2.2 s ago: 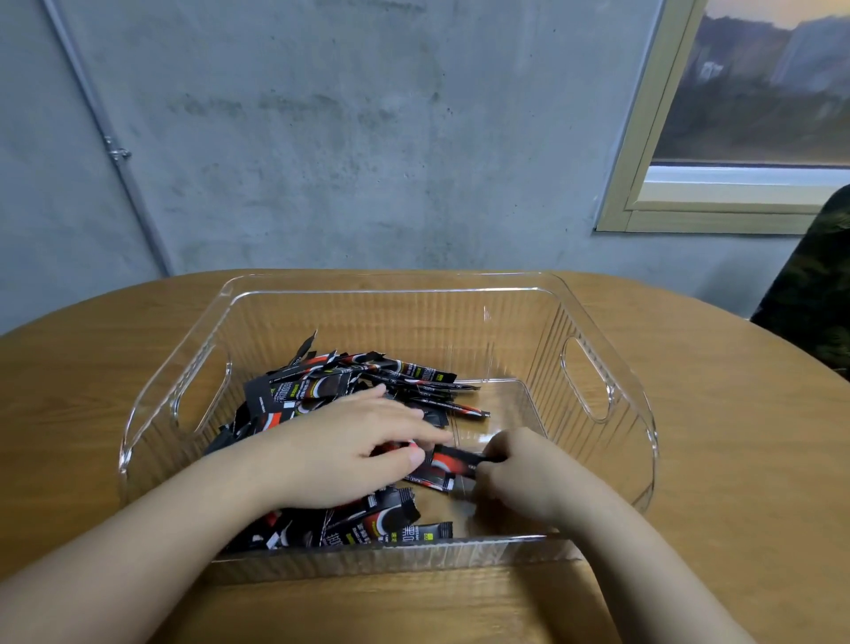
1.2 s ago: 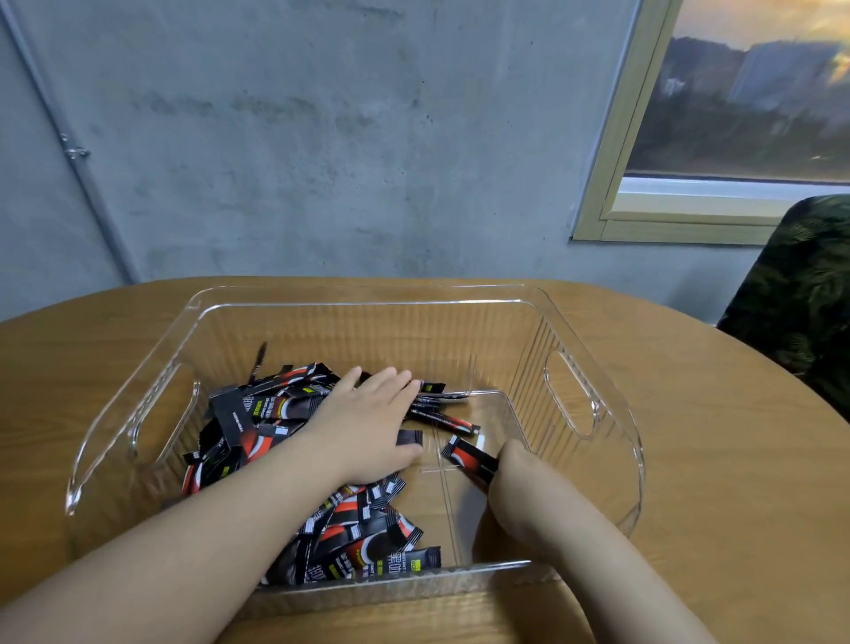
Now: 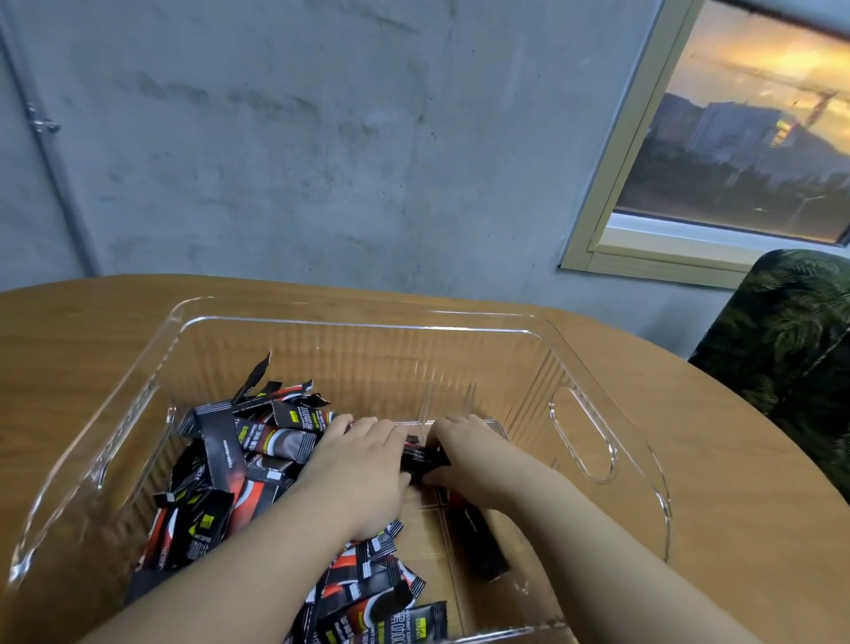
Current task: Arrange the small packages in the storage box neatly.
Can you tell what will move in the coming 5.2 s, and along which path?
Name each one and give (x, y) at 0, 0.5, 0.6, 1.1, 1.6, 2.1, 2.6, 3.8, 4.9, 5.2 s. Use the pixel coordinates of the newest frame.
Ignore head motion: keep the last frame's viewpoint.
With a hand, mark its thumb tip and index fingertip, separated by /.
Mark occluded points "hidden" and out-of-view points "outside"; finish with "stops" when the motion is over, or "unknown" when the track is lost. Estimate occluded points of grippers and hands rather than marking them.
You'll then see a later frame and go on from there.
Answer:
black and red coffee stick packet: (453, 433) (449, 424) (447, 426) (436, 437) (440, 432) (456, 438) (441, 444) (427, 453) (436, 440) (442, 439)
left hand: (415, 458)/(410, 410) (405, 472)/(375, 458) (400, 468)/(378, 459) (397, 445)/(408, 438) (428, 479)/(437, 464) (416, 468)/(406, 455) (409, 464)/(419, 446) (422, 485)/(410, 460) (397, 477)/(391, 473) (396, 474)/(390, 463)
right hand: (421, 470)/(430, 441) (470, 442)/(465, 409) (473, 445)/(466, 413) (463, 467)/(444, 455) (469, 453)/(454, 439) (450, 483)/(457, 488) (438, 483)/(430, 452) (455, 454)/(435, 436) (479, 466)/(464, 472) (438, 509)/(429, 466)

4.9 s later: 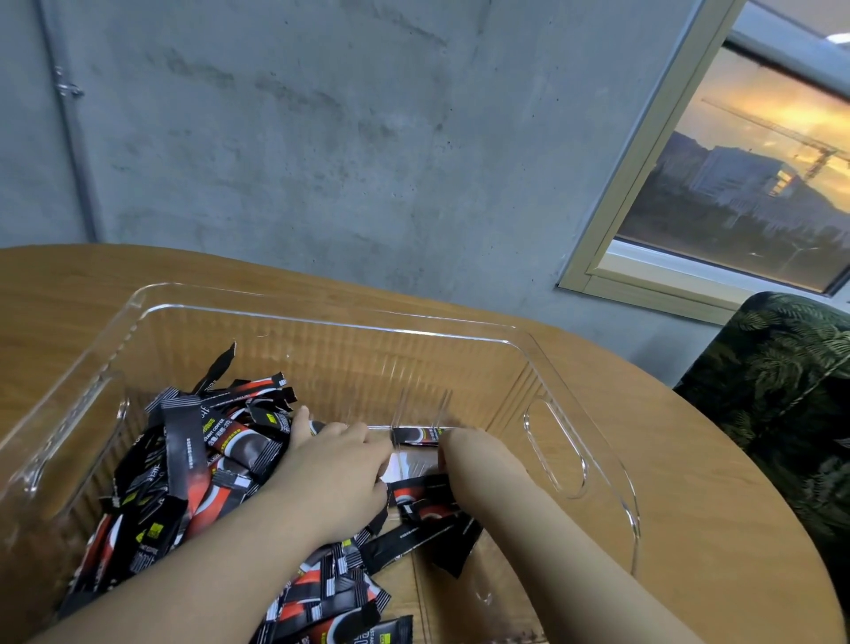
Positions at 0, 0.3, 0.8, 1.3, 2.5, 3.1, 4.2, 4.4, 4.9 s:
black and red coffee stick packet: (422, 489) (416, 490) (428, 467) (432, 457) (440, 458) stops
black and red coffee stick packet: (433, 511) (433, 511) (433, 511) hidden (430, 481) (445, 481) stops
black and red coffee stick packet: (405, 540) (405, 540) (405, 540) (405, 540) (405, 540) (410, 553) (479, 463) (456, 490) (433, 509)
black and red coffee stick packet: (456, 546) (456, 546) (456, 546) (456, 546) (456, 546) (456, 546) (476, 538) (479, 536) (481, 566)
left hand: (384, 467)/(378, 463) (383, 465)/(378, 454) (394, 500)/(372, 484) (385, 499)/(376, 476) (395, 493)/(411, 432) (399, 494)/(426, 467) (416, 516)/(392, 464) (417, 514)/(390, 456) (410, 498)/(398, 462)
right hand: (464, 466)/(449, 470) (420, 503)/(415, 461) (472, 462)/(450, 451) (426, 495)/(414, 457) (454, 473)/(456, 473) (427, 549)/(408, 519) (501, 520)/(491, 502) (482, 528)/(489, 506) (502, 533)/(481, 487)

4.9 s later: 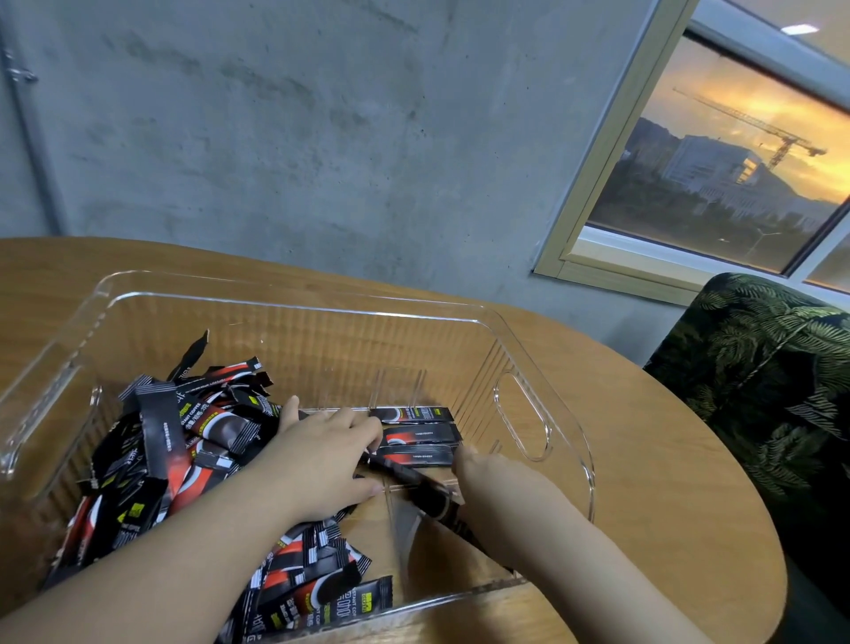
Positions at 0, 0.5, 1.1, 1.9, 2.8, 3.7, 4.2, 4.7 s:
black and red coffee stick packet: (445, 511) (428, 500) (420, 517) (423, 495) (406, 486) (408, 497) (409, 504) (409, 504)
black and red coffee stick packet: (348, 603) (348, 603) (348, 603) (348, 603) (348, 603) (348, 603) (386, 568) (411, 545)
left hand: (389, 474)/(377, 441) (386, 445)/(369, 465) (382, 497)/(371, 477) (385, 488)/(381, 445) (379, 475)/(355, 436) (348, 551)/(351, 431) unknown
right hand: (476, 500)/(457, 460) (455, 493)/(433, 468) (439, 506)/(426, 486) (455, 488)/(436, 468) (393, 491)/(385, 440) (364, 537)/(374, 531) unknown

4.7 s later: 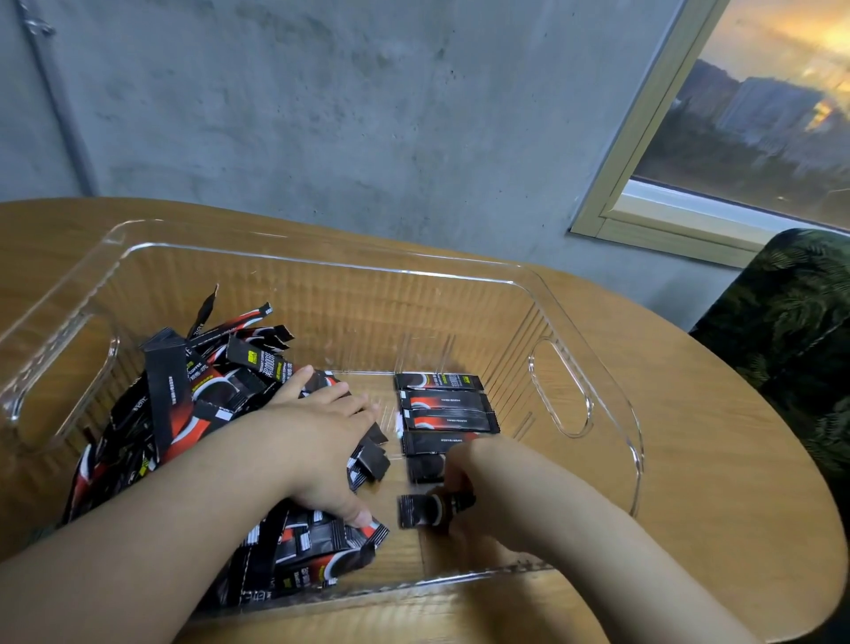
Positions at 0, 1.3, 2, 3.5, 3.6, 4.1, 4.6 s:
black and red coffee stick packet: (441, 507) (452, 494) (438, 493) (447, 491) stops
black and red coffee stick packet: (372, 459) hidden hidden (376, 443) (374, 445) (456, 472) (471, 552)
left hand: (379, 511)/(381, 393) (381, 518)/(386, 402) (382, 518)/(387, 405) (383, 517)/(379, 368) (383, 517)/(377, 369) (377, 522)/(374, 384) (379, 521)/(380, 386)
right hand: (447, 514)/(443, 486) (488, 525)/(479, 474) (437, 508)/(397, 483) (371, 431)/(399, 434) (374, 427)/(405, 423) (475, 472)/(485, 471) (463, 515)/(443, 492)

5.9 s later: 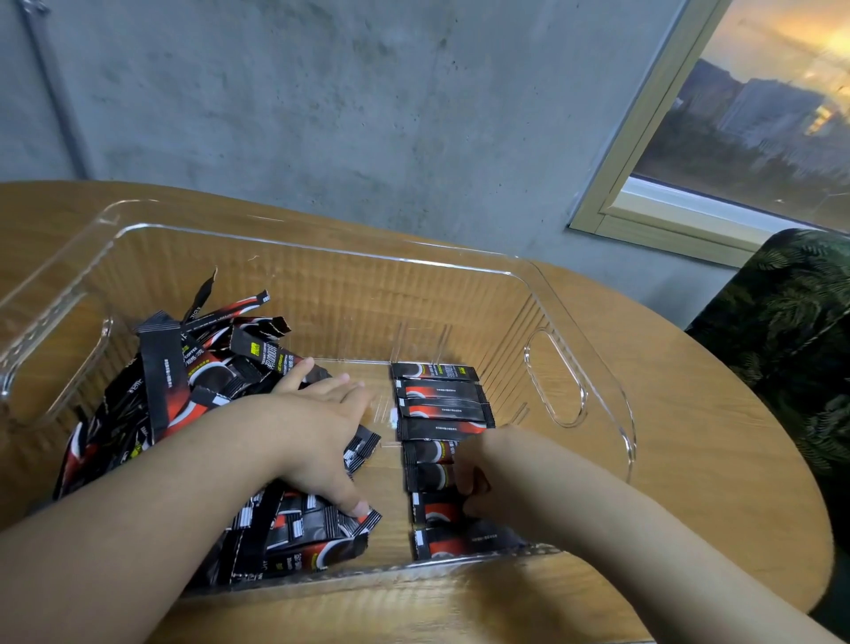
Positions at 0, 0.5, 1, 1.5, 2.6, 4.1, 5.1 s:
black and red coffee stick packet: (272, 355) (272, 355) (272, 355) (285, 359) (279, 341) (435, 373) (416, 383)
left hand: (373, 507)/(377, 384) (373, 508)/(378, 390) (378, 501)/(378, 382) (381, 477)/(396, 399) (379, 457)/(363, 446) (377, 427)/(399, 373) (375, 426)/(391, 395)
right hand: (463, 487)/(454, 475) (449, 452)/(434, 432) (342, 346)/(333, 341) (327, 372)/(321, 363) (303, 376)/(312, 372) (484, 366)/(483, 369) (449, 407)/(425, 390)

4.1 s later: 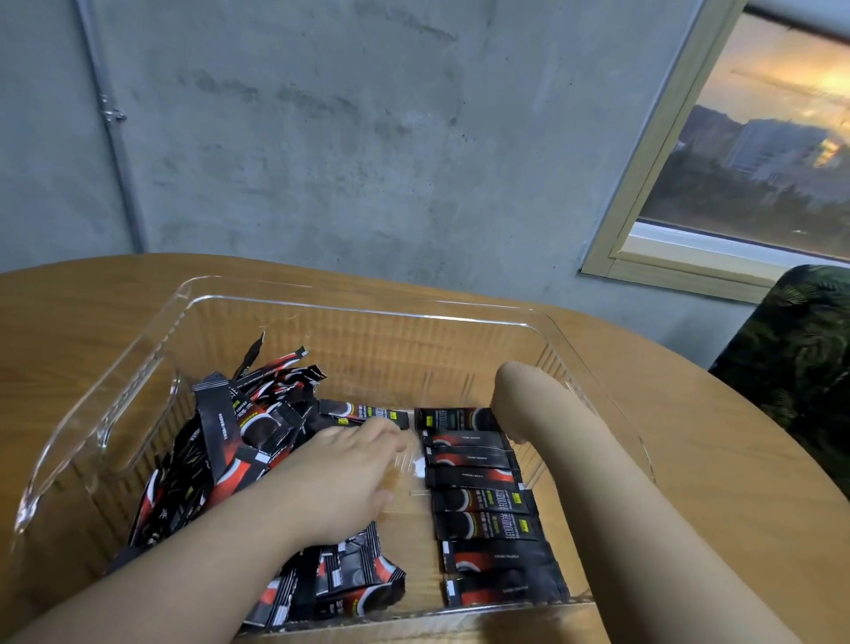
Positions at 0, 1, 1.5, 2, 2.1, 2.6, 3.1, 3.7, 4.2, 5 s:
black and red coffee stick packet: (461, 420) (442, 430) stops
black and red coffee stick packet: (364, 414) (364, 414) (364, 414) (356, 412) (358, 419) (424, 413) (451, 460) (454, 476) stops
black and red coffee stick packet: hidden hidden hidden hidden hidden (336, 424) (336, 424) (336, 424) (362, 416) (452, 450)
left hand: (408, 473)/(427, 421) (406, 473)/(420, 442) (405, 470)/(414, 442) (403, 468)/(409, 454) (402, 473)/(408, 452) (400, 475)/(401, 461) (403, 475)/(408, 460) (404, 481)/(404, 453) (401, 483)/(404, 449) (403, 482)/(409, 456)
right hand: (506, 412)/(505, 415) (475, 453)/(451, 437) (482, 446)/(448, 427) (387, 418)/(377, 404) (372, 422)/(372, 411) (457, 414)/(462, 425) (487, 452)/(476, 453) (383, 429)/(351, 407) (373, 424)/(361, 421) (491, 431)/(478, 428)

